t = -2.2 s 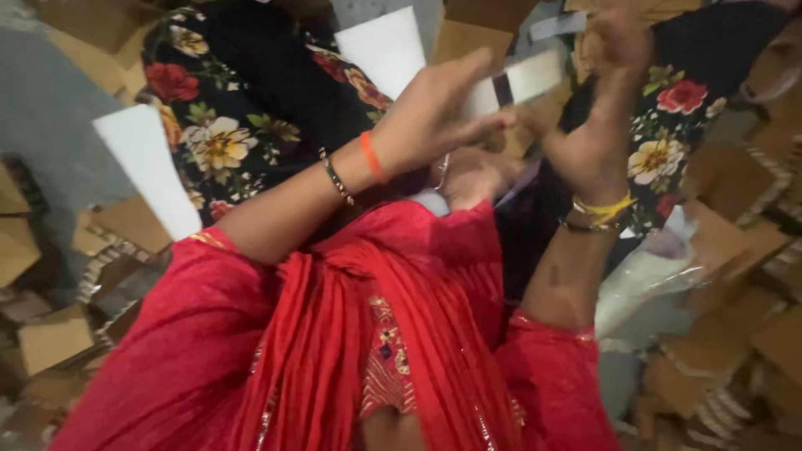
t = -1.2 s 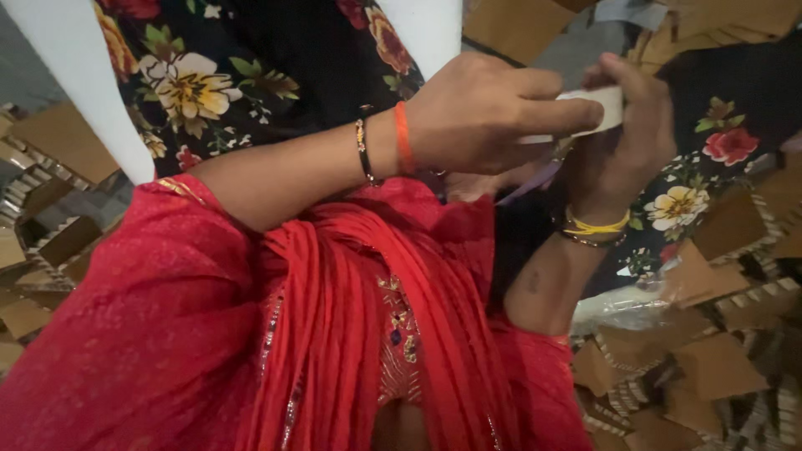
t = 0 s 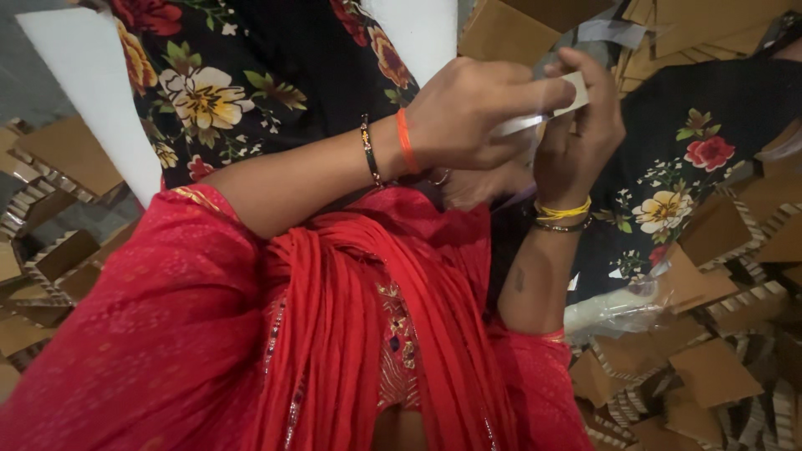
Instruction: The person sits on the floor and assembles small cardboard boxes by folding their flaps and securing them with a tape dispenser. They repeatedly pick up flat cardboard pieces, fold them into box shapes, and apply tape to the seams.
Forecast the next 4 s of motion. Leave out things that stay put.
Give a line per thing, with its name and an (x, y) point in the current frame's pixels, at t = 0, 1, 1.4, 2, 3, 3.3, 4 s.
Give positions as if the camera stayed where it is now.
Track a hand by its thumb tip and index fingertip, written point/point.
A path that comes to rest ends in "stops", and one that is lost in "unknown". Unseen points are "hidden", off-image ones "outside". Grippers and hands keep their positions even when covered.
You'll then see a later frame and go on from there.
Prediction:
roll of clear tape: (545, 106) (542, 103) (543, 104) (543, 115) (545, 112) (547, 112) (547, 124)
left hand: (535, 135)/(565, 98) (529, 124)/(559, 61) (535, 128)/(561, 76) (537, 139)/(561, 97) (536, 138)/(563, 79) (534, 137)/(561, 79) (527, 141)/(551, 97)
right hand: (566, 82)/(569, 54) (567, 90)/(575, 58) (569, 103)/(576, 70) (574, 107)/(581, 73) (572, 109)/(581, 77) (574, 115)/(582, 77) (573, 119)/(588, 87)

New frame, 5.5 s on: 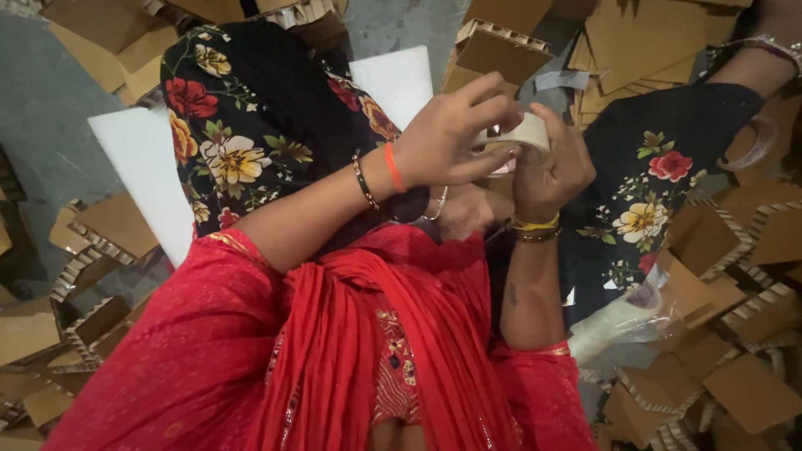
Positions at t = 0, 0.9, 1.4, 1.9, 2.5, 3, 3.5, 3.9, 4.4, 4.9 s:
roll of clear tape: (514, 134) (518, 138) (518, 142) (518, 147) (519, 149) (534, 126) (530, 119) (522, 102) (494, 94) (493, 109)
left hand: (514, 158)/(514, 120) (519, 158)/(519, 129) (518, 164)/(513, 138) (516, 170)/(507, 144) (517, 171)/(501, 146) (512, 119)/(504, 80) (495, 90)/(497, 81) (485, 66)/(483, 66) (502, 93)/(493, 90) (503, 89)/(492, 87)
right hand: (523, 133)/(539, 106) (536, 132)/(547, 115) (528, 139)/(545, 116) (533, 136)/(545, 118) (531, 139)/(546, 119) (509, 140)/(554, 116) (498, 139)/(544, 119) (500, 139)/(536, 134) (508, 118)/(492, 114) (496, 128)/(488, 117)

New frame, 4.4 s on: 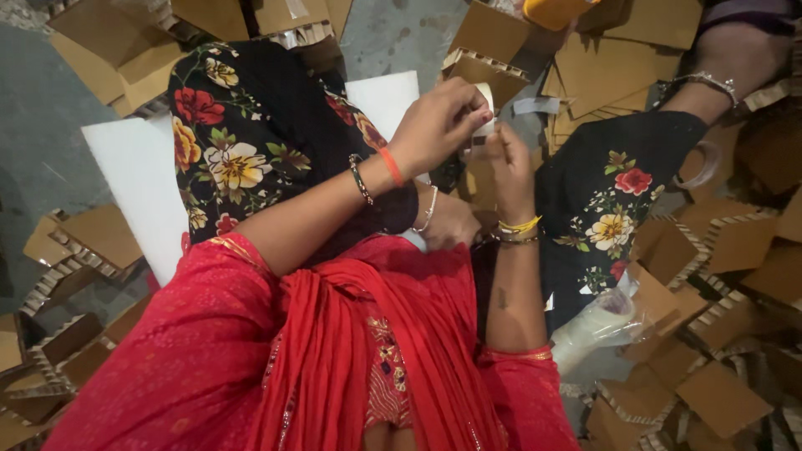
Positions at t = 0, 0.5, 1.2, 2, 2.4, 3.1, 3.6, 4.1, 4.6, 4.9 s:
roll of clear tape: (479, 115) (478, 129) (500, 133) (581, 118) (534, 121) (538, 123) (539, 123) (547, 129) (529, 126) (537, 137)
black plastic dispenser hub: (447, 174) (447, 174) (447, 174) (507, 141) (523, 136) (525, 136) (531, 135) (540, 140) (520, 136) (528, 149)
left hand: (487, 115)/(478, 111) (487, 111)/(477, 109) (449, 66)/(467, 71) (498, 156)/(507, 98) (505, 153)/(515, 81) (506, 162)/(516, 84) (509, 164)/(512, 83) (513, 170)/(521, 88) (509, 166)/(510, 90) (500, 136)/(508, 74)
right hand: (492, 137)/(477, 134) (481, 146)/(474, 136) (525, 139)/(514, 127) (612, 134)/(600, 88) (547, 143)/(562, 75) (540, 152)/(564, 85) (545, 157)/(563, 83) (553, 161)/(571, 86) (522, 156)/(548, 92) (533, 170)/(560, 97)

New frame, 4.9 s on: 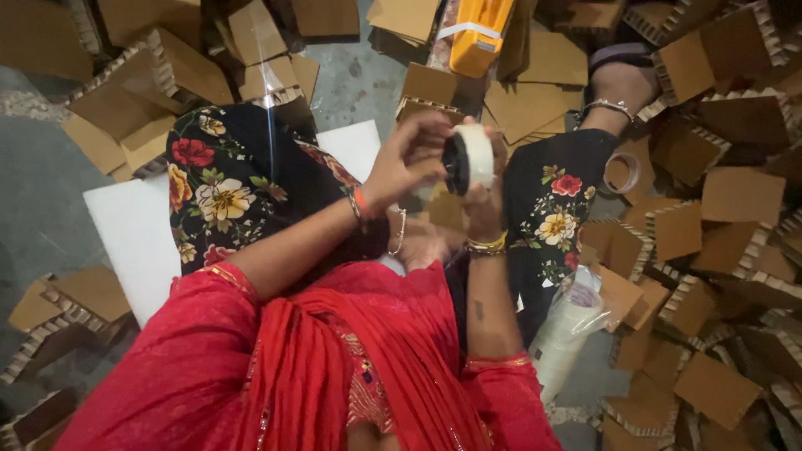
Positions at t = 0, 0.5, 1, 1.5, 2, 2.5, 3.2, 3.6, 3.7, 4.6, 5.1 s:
roll of clear tape: (472, 159) (395, 246) (398, 220) (475, 165) (464, 168) (449, 160) (451, 151) (457, 142) (456, 148) outside outside
black plastic dispenser hub: (456, 163) (460, 164) (463, 164) (466, 165) (460, 172) (444, 171) (451, 152) (451, 143) (450, 147) outside outside
left hand: (440, 161)/(442, 113) (372, 185)/(443, 156) (396, 158)/(435, 158) (442, 156)/(458, 143) (444, 159)/(453, 138) (438, 163)/(441, 132) (433, 155)/(440, 114) (432, 147)/(451, 135) (433, 150)/(453, 142) (383, 66)/(395, 74) (375, 64)/(379, 66)
right hand: (472, 186)/(486, 127) (363, 286)/(405, 244) (371, 249)/(406, 199) (509, 214)/(502, 125) (521, 240)/(509, 126) (461, 162)/(471, 141) (469, 168)/(479, 148) (481, 200)/(504, 119) (439, 209)/(499, 113) outside outside

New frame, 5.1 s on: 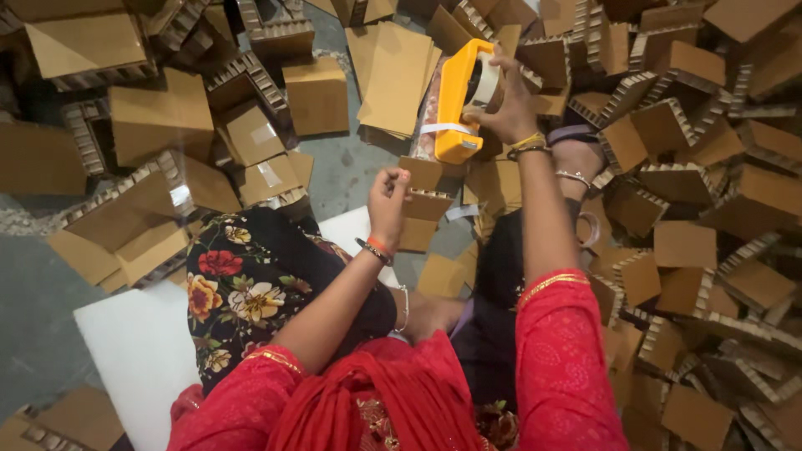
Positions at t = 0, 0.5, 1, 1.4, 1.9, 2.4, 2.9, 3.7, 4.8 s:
folded honeycomb cardboard box piece: (424, 203) (424, 203) (424, 204) (457, 228) (443, 214) (442, 206) (443, 208) (460, 205) (445, 226)
left hand: (405, 177)/(407, 177) (429, 201)/(404, 163) (418, 211)/(414, 173) (446, 232)/(455, 206) (434, 220)/(428, 199) (432, 212)/(428, 192) (433, 212)/(428, 184) (447, 210)/(448, 187) (436, 227)/(442, 203)
right hand: (466, 118)/(493, 66) (479, 131)/(509, 80) (462, 227)/(484, 192) (474, 220)/(468, 215) (495, 189)/(485, 182) (482, 106)/(495, 100) (492, 133)/(500, 131) (469, 218)/(474, 214) (458, 199)/(464, 185)

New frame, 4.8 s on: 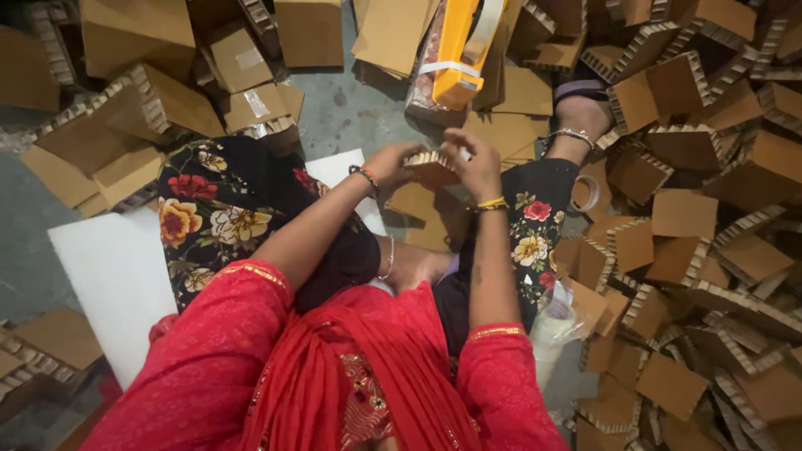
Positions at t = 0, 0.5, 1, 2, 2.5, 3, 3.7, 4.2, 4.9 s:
folded honeycomb cardboard box piece: (429, 178) (424, 171) (444, 154) (438, 156) (427, 162) (461, 217) (455, 165) (451, 150) (455, 135)
left hand: (418, 175)/(427, 152) (417, 172)/(415, 144) (430, 156)/(432, 130) (412, 154)/(425, 122) (415, 161)/(420, 135) (432, 209)/(454, 202) (437, 192)/(460, 130) (436, 170)/(441, 124) (436, 165)/(447, 118)
right hand: (443, 147)/(450, 132) (447, 115)/(451, 112) (454, 132)/(474, 112) (456, 113)/(457, 119) (460, 111)/(478, 113) (469, 212)/(466, 186) (463, 172)/(479, 154) (506, 78)/(497, 88) (457, 141)/(488, 124)

